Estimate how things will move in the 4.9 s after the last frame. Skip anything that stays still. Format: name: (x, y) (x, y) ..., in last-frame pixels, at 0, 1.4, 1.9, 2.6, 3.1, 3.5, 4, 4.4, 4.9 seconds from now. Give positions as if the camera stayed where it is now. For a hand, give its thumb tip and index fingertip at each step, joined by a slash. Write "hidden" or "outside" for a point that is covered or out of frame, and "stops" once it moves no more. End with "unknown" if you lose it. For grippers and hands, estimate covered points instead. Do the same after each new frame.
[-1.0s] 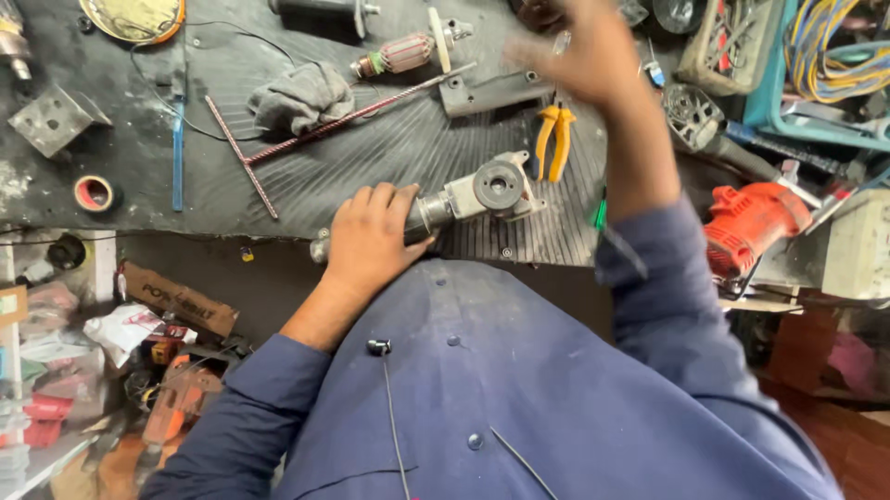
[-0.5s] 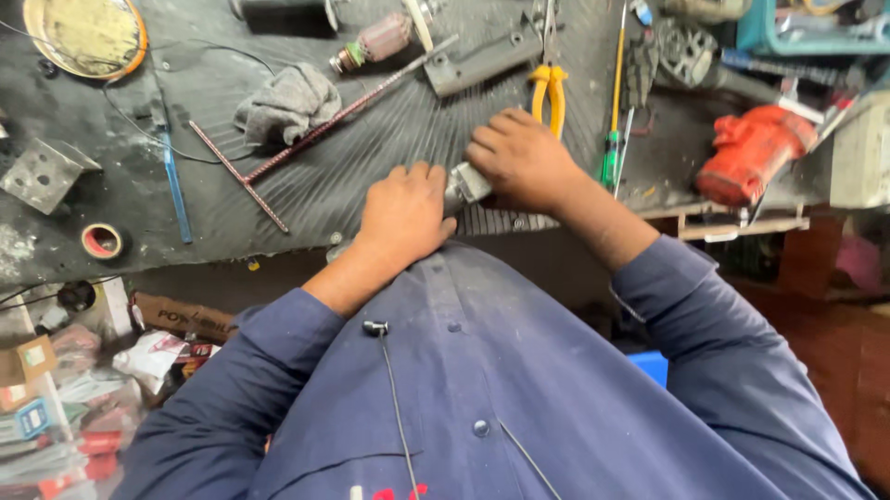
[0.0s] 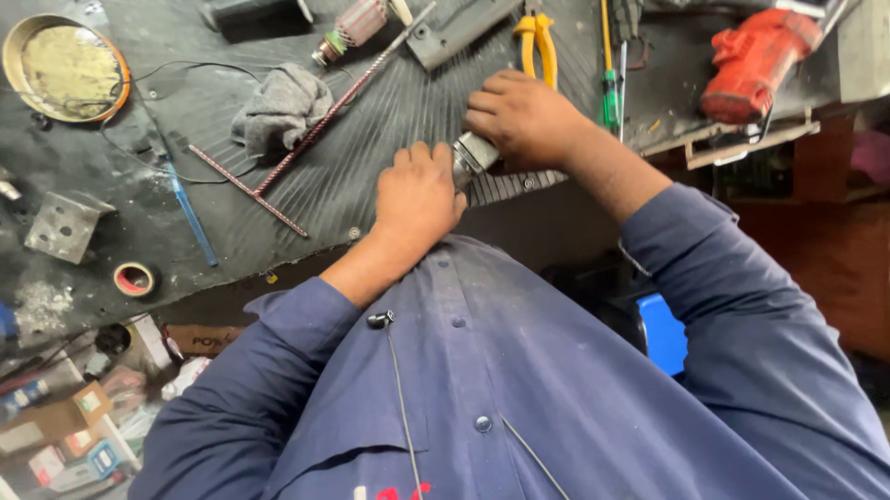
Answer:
cylindrical metal tool barrel: (409, 203) (363, 200) (369, 192) stops
left hand: (460, 197)/(441, 166) (405, 208)/(390, 165) (420, 187)/(403, 137) (472, 210)/(453, 178) (480, 179)/(478, 176) (471, 168)/(469, 170) (468, 166)/(465, 169) (466, 166)/(463, 171) (459, 188)/(451, 180)
right hand: (491, 168)/(483, 130) (482, 174)/(472, 137) (484, 167)/(475, 134) (498, 158)/(479, 120) (516, 158)/(485, 132) (517, 159)/(498, 107) (518, 166)/(497, 111) (518, 163)/(496, 112) (536, 159)/(518, 98)

